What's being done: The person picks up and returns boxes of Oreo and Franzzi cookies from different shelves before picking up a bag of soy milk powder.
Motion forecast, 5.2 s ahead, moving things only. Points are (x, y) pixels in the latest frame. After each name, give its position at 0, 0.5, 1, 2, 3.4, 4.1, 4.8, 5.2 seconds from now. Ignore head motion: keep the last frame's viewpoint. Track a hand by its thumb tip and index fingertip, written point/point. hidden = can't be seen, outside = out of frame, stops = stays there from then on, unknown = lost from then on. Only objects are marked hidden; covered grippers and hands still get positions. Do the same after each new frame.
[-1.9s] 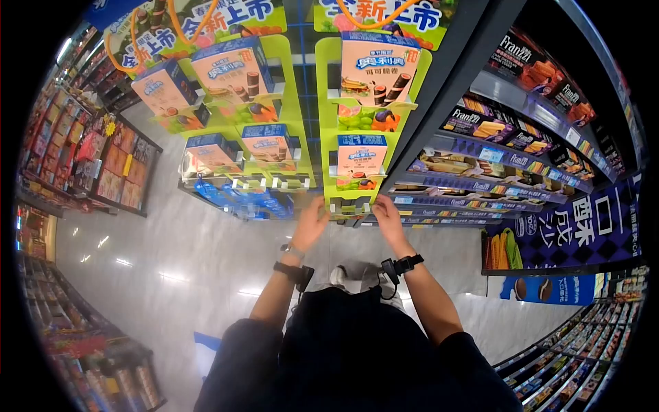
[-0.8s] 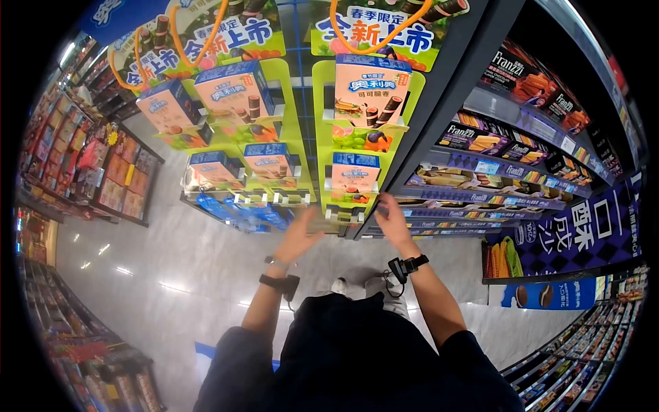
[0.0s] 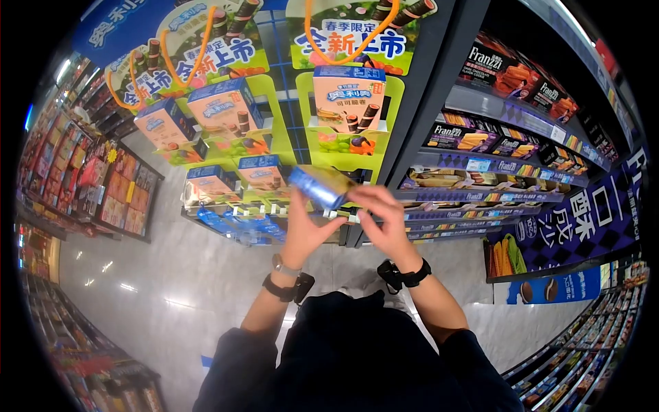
peach and blue Oreo wafer roll box: (321, 186) (315, 230) (341, 198) (357, 175) (341, 174) (343, 173) hidden hidden
left hand: (342, 210)/(311, 174) (295, 212)/(306, 203) (317, 217)/(312, 197) (328, 195)/(323, 175) (320, 200)/(311, 173) (309, 236)/(308, 216) (350, 242)/(352, 224) (415, 260)/(420, 246)
right hand: (360, 210)/(350, 191) (341, 219)/(336, 197) (363, 206)/(359, 191) (372, 179)/(380, 150) (366, 190)/(367, 159) (377, 203)/(382, 178) (447, 252)/(449, 235) (494, 296)/(500, 282)

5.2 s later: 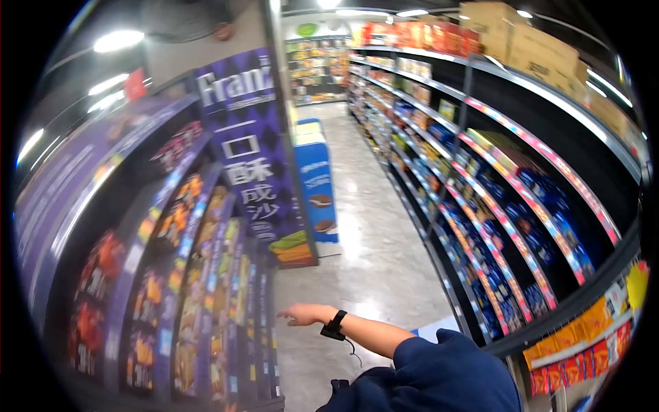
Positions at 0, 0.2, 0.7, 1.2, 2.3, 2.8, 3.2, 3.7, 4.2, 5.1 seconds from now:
left hand: outside/(236, 405) (271, 390)/(260, 381) (321, 346)/(314, 335) (360, 300)/(357, 283) (492, 245)/(494, 243) (523, 263)/(526, 261) (560, 254)/(565, 250) (572, 237)/(575, 230) (563, 229)/(571, 219) (559, 221)/(567, 214)
right hand: (289, 323)/(278, 313) (346, 288)/(339, 278) (427, 264)/(422, 255) (475, 271)/(474, 264) (548, 291)/(555, 284) (543, 298)/(554, 287) (545, 298)/(555, 287) (576, 268)/(578, 262) (582, 265)/(591, 252) (579, 262)/(592, 251)

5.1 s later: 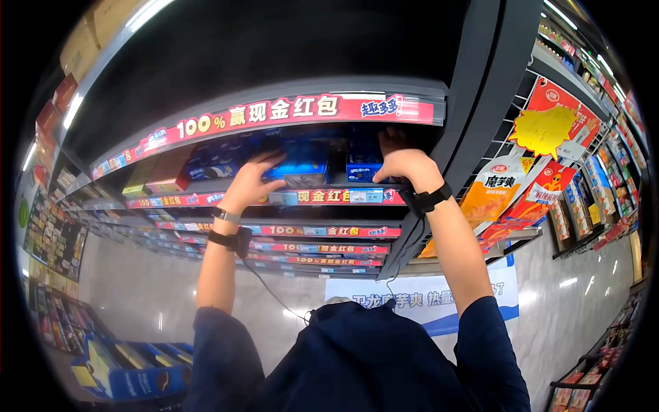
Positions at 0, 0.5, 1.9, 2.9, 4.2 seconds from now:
slim blue Oreo Thins box: (295, 171) (297, 169) (392, 172) (382, 170) (382, 170)
slim blue Oreo Thins box: (369, 170) (364, 154) (384, 158) stops
stack of blue Oreo boxes: (214, 165) (214, 165) (214, 165) (214, 165) (235, 161)
left hand: (283, 181)/(284, 153) (281, 178)/(283, 152) (362, 162)/(353, 142) (334, 170)/(321, 144) (230, 154)/(227, 138)
right hand: (378, 179)/(383, 133) (369, 166)/(377, 119) (364, 189)/(363, 177) (368, 195)/(366, 183) (310, 153)/(320, 124)

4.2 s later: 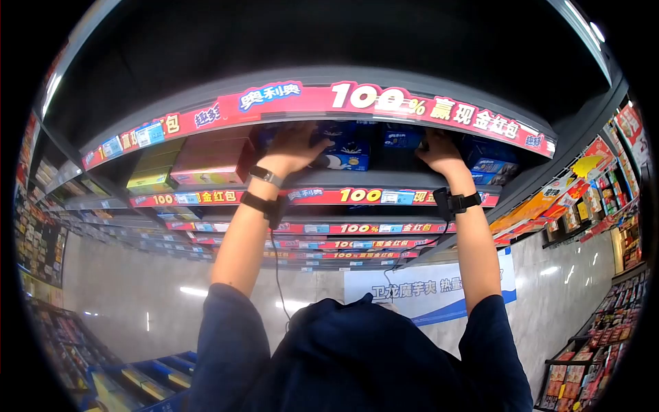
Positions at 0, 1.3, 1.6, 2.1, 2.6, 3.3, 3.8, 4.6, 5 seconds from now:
slim blue Oreo Thins box: (412, 139) hidden (422, 140) (422, 140) (422, 140) (422, 140) (405, 149) (487, 147) (495, 150)
stack of blue Oreo boxes: (329, 149) (313, 158) (314, 155) (315, 157) (327, 157) (337, 160) (349, 160) (355, 163) (356, 162)
left hand: (329, 139)/(312, 119) (275, 144)/(257, 130) (276, 145)/(258, 120) (288, 143)/(262, 116) (302, 150)/(271, 120) (297, 152)/(265, 116) (315, 155)/(315, 123) stops
right hand: (416, 151)/(424, 122) (347, 141)/(357, 106) (346, 145)/(363, 112) (337, 150)/(366, 118) (355, 138)/(374, 120) (385, 137)/(393, 118) (418, 151)/(412, 129) (500, 155)/(504, 130) (505, 159)/(509, 135)

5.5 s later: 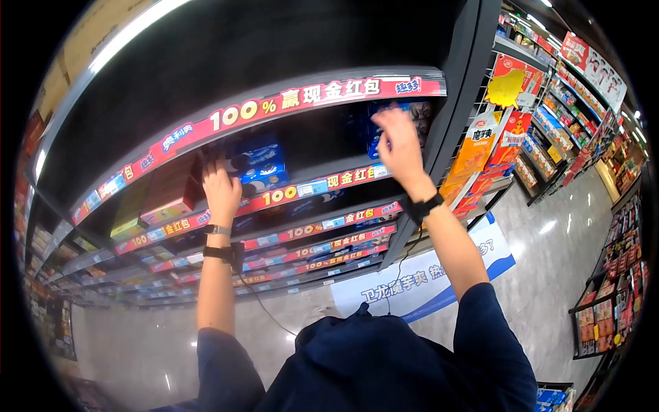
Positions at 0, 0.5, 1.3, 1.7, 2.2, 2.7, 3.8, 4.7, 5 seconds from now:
stack of blue Oreo boxes: (256, 168) (256, 169) (282, 155) stops
left hand: (228, 175)/(222, 150) (210, 158)/(219, 158) (201, 168)/(198, 155) (152, 198)/(149, 187) (170, 214)/(159, 198) (169, 211)/(156, 195) (166, 202)/(159, 185) (169, 200)/(154, 185) (138, 195)/(142, 189)
right hand: (382, 134)/(376, 114) (351, 203)/(343, 194) (244, 202)/(235, 196) (172, 185)/(173, 169) (188, 170)/(186, 154) (190, 160)/(188, 143) (193, 157)/(191, 138) (191, 151)/(192, 131) (168, 187)/(175, 165)

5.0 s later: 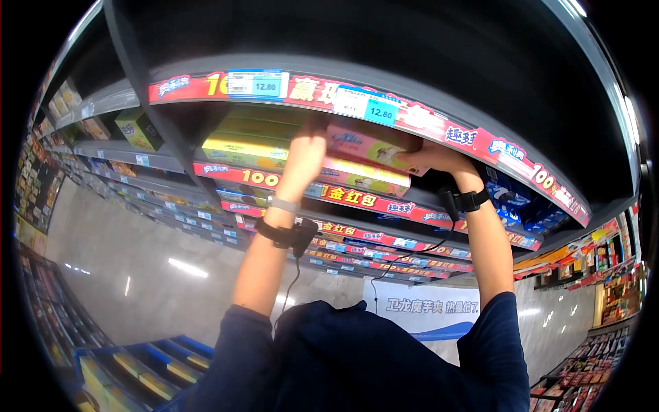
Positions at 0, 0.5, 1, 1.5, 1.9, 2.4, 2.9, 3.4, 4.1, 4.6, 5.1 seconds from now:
stack of pink Oreo boxes: (364, 176) (363, 176) (378, 178) (389, 174) (393, 178) stops
pink Oreo box: (373, 146) (369, 154) (383, 158) (394, 151) (401, 157) stops
yellow-green Oreo box: hidden hidden hidden hidden hidden (265, 113) (268, 115) (268, 112) (244, 136) (255, 133) (253, 126)
stack of yellow-green Oreo boxes: (250, 143) (250, 143) (250, 143) (250, 143) (250, 143) (250, 143) (250, 143) (250, 143) (246, 158) (254, 154) (246, 148)
left hand: (320, 125)/(319, 116) (317, 127)/(323, 124) (330, 128)/(342, 128) (342, 120)/(350, 122) (312, 138)/(302, 112) (240, 105)/(238, 90) (252, 117)/(247, 94) (240, 100)/(238, 92) (227, 151)/(208, 106) (236, 146)/(223, 104) (221, 155)/(205, 119)
right hand: (397, 155)/(400, 128) (440, 138)/(433, 127) (430, 155)/(420, 146) (441, 148)/(427, 138) (350, 186)/(353, 138) (282, 108)/(291, 93) (283, 110)/(290, 101) (294, 96)/(306, 87) (268, 156)/(313, 116) (281, 157)/(316, 116) (296, 190)/(305, 171)

